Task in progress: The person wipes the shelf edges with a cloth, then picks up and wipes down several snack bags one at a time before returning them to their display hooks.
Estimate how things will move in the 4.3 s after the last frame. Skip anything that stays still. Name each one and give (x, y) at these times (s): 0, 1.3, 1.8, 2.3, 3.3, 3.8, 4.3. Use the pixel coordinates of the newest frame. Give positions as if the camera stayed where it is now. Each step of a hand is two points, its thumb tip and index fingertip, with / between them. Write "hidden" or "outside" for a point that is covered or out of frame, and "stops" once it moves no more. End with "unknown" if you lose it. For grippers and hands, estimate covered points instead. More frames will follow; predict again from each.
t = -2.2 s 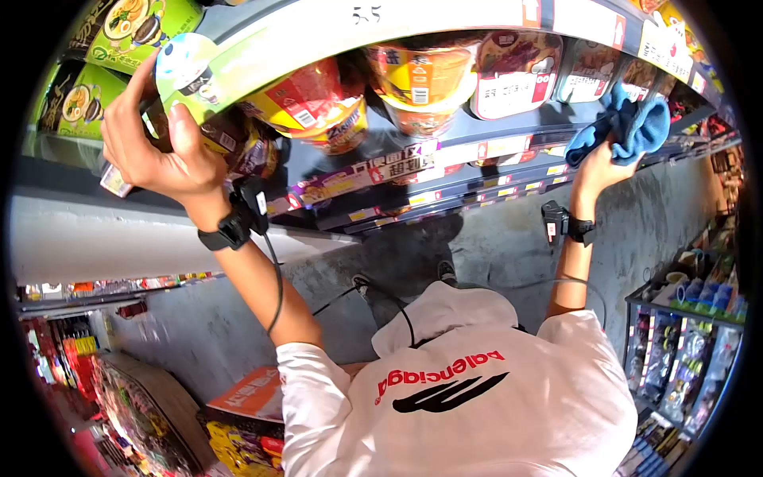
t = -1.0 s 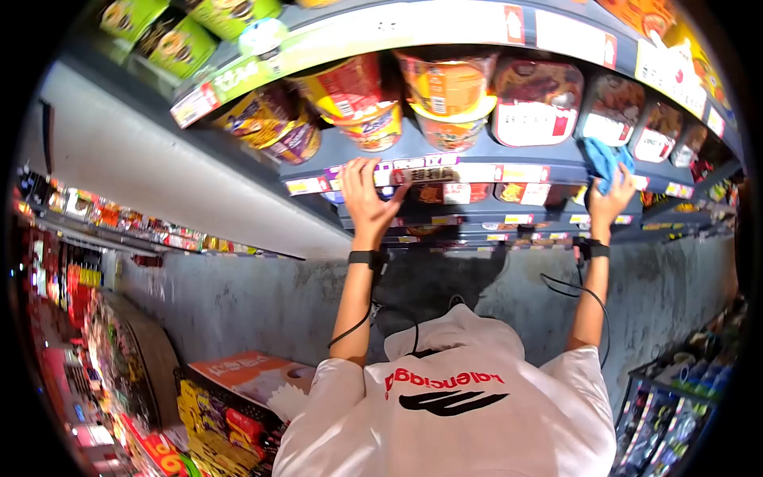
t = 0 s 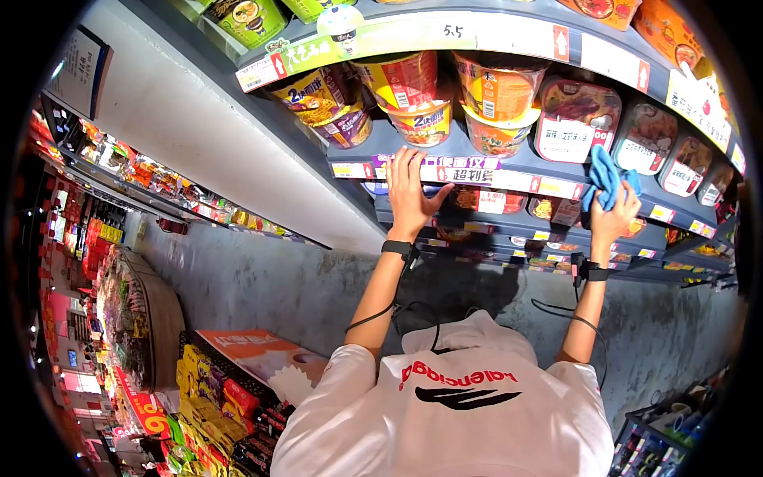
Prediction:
blue cleaning cloth: (608, 178) (380, 163) (401, 164) (368, 162) (387, 217) (403, 219) (453, 223)
left hand: (449, 179)/(424, 150) (380, 159)/(371, 139) (397, 162)/(395, 142) (369, 169)/(363, 147) (391, 226)/(387, 209) (398, 220)/(398, 197) (448, 227)/(452, 210)
right hand: (601, 188)/(617, 178) (490, 186)/(488, 171) (489, 183)/(481, 162) (495, 184)/(484, 165) (499, 232)/(497, 226) (519, 248)/(530, 222) (529, 263)/(532, 249)

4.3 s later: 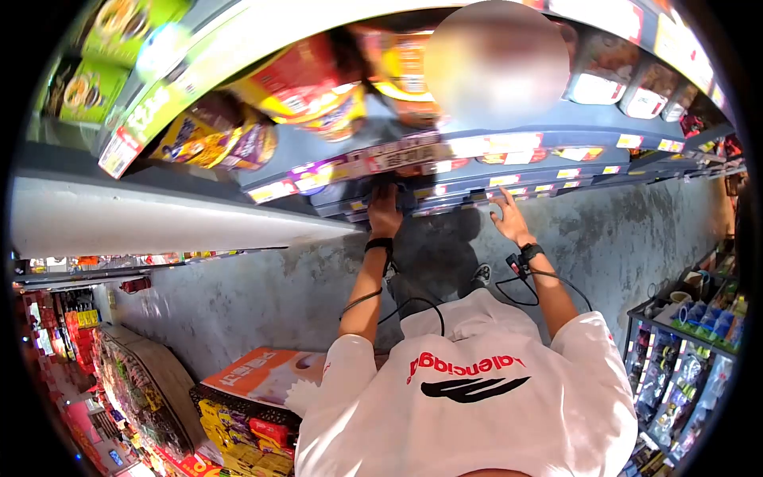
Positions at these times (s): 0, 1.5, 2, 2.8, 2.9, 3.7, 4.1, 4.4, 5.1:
blue cleaning cloth: (401, 198) (581, 172) (613, 171) (621, 170) (637, 174) (682, 143) (680, 143) (648, 135) (619, 126)
left hand: (397, 203)/(395, 185) (582, 182)/(584, 165) (614, 177)/(617, 163) (619, 178)/(624, 164) (635, 184)/(638, 169) (680, 158)/(688, 142) (683, 150)/(686, 146) (657, 152)/(659, 142) (642, 151)/(637, 131)
right hand: (493, 213)/(492, 198) (621, 199)/(616, 200) (628, 200)/(622, 198) (646, 207)/(640, 207) (645, 203)/(639, 204) (636, 196)/(631, 195) (680, 174)/(677, 171) (665, 161)/(668, 141) (632, 132)/(631, 119)

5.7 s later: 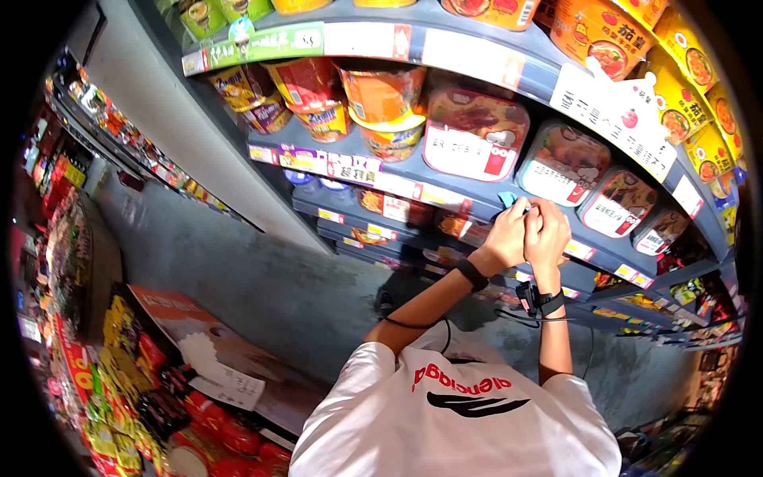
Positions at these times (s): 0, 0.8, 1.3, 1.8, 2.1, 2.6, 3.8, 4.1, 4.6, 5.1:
blue cleaning cloth: (513, 202) (418, 183) (490, 58) (565, 75) (477, 39) (298, 26) (179, 203) (173, 228) (135, 186) (136, 144)
left hand: (541, 236)/(538, 222) (429, 188)/(431, 173) (486, 87)/(491, 40) (545, 91)/(571, 47) (468, 64)/(482, 15) (296, 43)/(290, 6) (168, 194)/(170, 195) (168, 223)/(166, 222) (136, 187)/(133, 182) (121, 152)/(126, 153)
right hand: (535, 206)/(535, 202) (416, 183)/(423, 159) (659, 157)/(669, 131) (613, 110)/(619, 73) (607, 102)/(612, 60) (601, 96)/(601, 52) (213, 157)/(208, 143) (161, 159)/(157, 152) (139, 188)/(145, 179) (133, 143)/(137, 140)

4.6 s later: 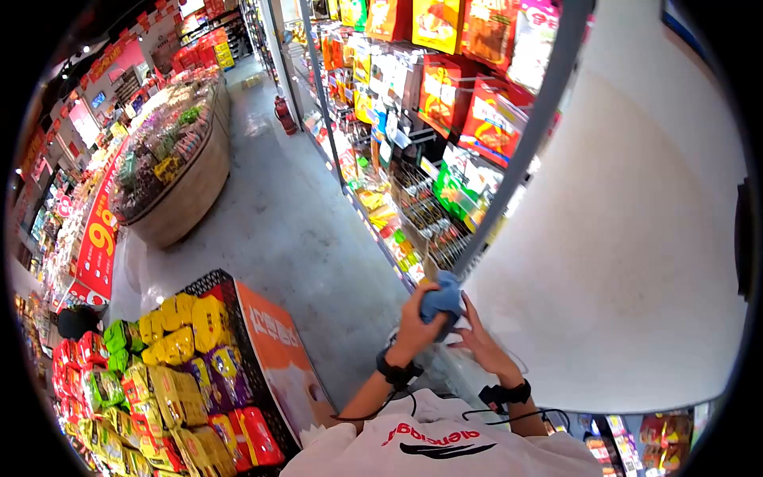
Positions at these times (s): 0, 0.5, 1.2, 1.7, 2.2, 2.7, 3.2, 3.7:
blue cleaning cloth: (442, 303) (445, 185) (445, 165) (413, 108) (421, 93) (447, 91) (429, 119) (429, 129)
red snack bag with green stripe: (440, 93) (440, 93) (440, 93) (434, 95) (425, 94) (421, 97) (410, 89) (413, 105)
left hand: (443, 307)/(438, 287) (390, 152)/(396, 161) (434, 100)/(427, 90) (420, 101)/(429, 102) (408, 104)/(416, 98) (407, 104)/(413, 101) (398, 87)/(412, 84) (409, 100)/(418, 95)
right hand: (461, 328)/(461, 300) (444, 180)/(445, 175) (442, 160)/(452, 163) (412, 115)/(422, 100) (421, 99)/(429, 85) (439, 100)/(448, 85) (422, 114)/(427, 112) (422, 125)/(431, 121)

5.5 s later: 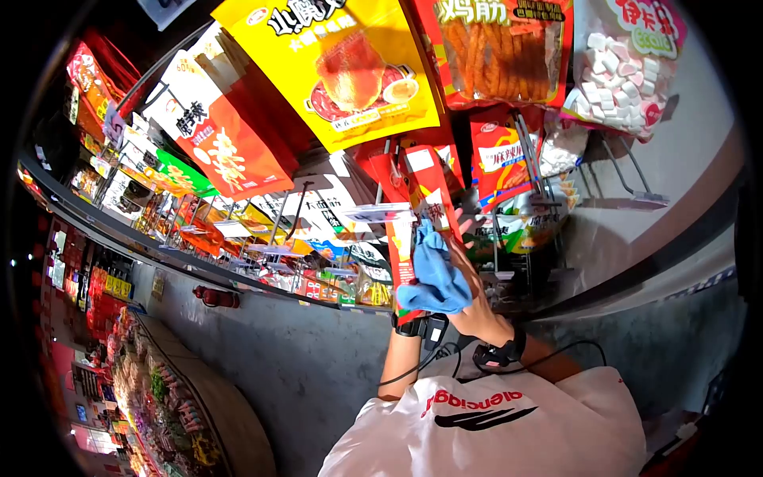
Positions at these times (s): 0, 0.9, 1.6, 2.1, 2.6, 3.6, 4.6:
blue cleaning cloth: (434, 274) (451, 193) (536, 256) (558, 267) (571, 256) (498, 249) (525, 229)
red snack bag with green stripe: (422, 227) (426, 220) (410, 178) stops
red snack bag with blue stripe: (504, 157) (504, 157) (504, 157) (507, 151) (509, 195) (518, 216) (516, 229)
left hand: (398, 239)/(426, 219) (441, 223)/(403, 203) (479, 204)/(467, 191) (499, 162)/(479, 162) (493, 204)/(489, 206) (481, 232)/(503, 227) (482, 226)/(508, 224)
right hand: (433, 283)/(429, 250) (438, 205)/(417, 205) (549, 238)/(532, 235) (571, 251)/(554, 243) (573, 249)/(564, 240) (495, 264)/(502, 240) (526, 236)/(535, 215)

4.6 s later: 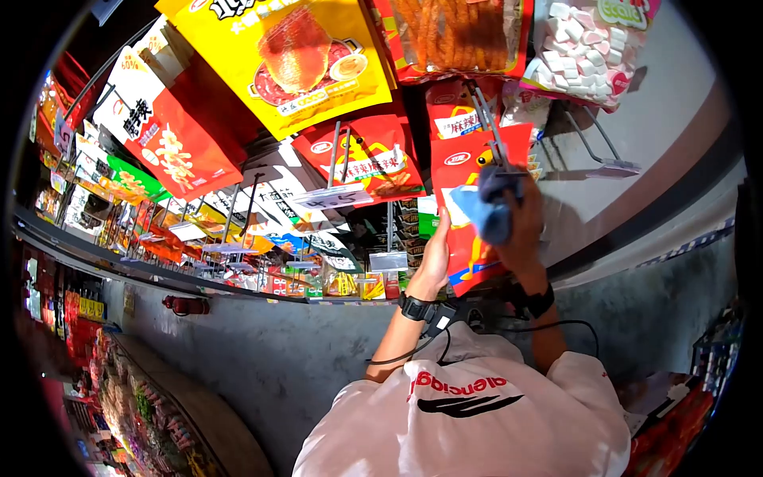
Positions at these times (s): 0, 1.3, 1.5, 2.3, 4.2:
blue cleaning cloth: (489, 204) (491, 203) (519, 206) (535, 240) (509, 211)
red snack bag with blue stripe: (479, 205) (475, 205) (477, 205) (485, 202) (470, 225)
left hand: (444, 204)/(470, 200) (440, 213)/(463, 205) (445, 214)/(467, 207) (446, 209)/(426, 183) (442, 230)/(455, 218)
right hand: (491, 211)/(498, 189) (489, 218)/(496, 194) (508, 217)/(523, 196) (538, 209)/(528, 199) (496, 219)/(481, 207)

